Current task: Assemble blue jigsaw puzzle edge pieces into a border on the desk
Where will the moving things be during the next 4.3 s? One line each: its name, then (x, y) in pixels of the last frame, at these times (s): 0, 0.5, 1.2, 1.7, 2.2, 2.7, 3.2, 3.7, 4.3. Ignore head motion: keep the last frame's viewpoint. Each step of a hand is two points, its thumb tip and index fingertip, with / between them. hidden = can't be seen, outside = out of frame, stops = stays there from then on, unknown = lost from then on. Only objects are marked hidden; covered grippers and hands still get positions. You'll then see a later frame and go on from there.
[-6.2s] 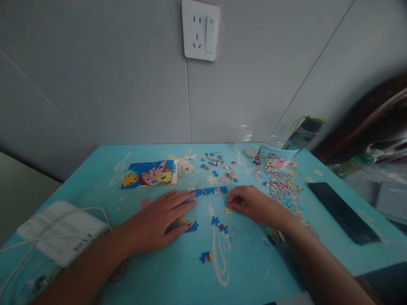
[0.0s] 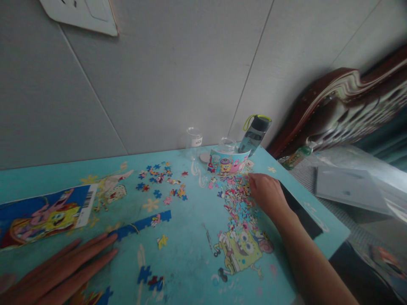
blue jigsaw edge piece: (144, 274) (144, 274) (144, 274) (144, 273) (133, 286) (140, 280) (132, 288) (127, 291) (123, 286)
right hand: (252, 179)/(251, 184) (251, 181)/(251, 187) (238, 185)/(234, 180) (148, 273)/(146, 265) (140, 278)/(127, 287) (144, 284)/(145, 278) (137, 293)/(127, 284) (133, 292)/(133, 288) (123, 294)/(122, 289)

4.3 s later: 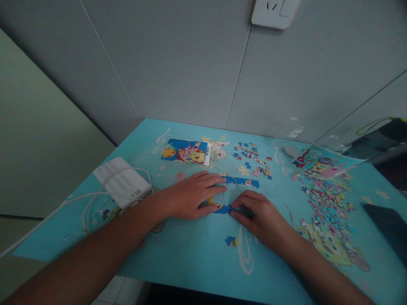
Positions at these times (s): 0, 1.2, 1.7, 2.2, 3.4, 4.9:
blue jigsaw edge piece: (233, 209) (263, 189) (259, 190) (258, 190) (259, 188) (256, 190)
right hand: (235, 213)/(233, 211) (268, 188)/(261, 187) (265, 191)/(265, 189) (263, 194)/(259, 191) (265, 192)/(259, 188) (258, 195)/(255, 189)

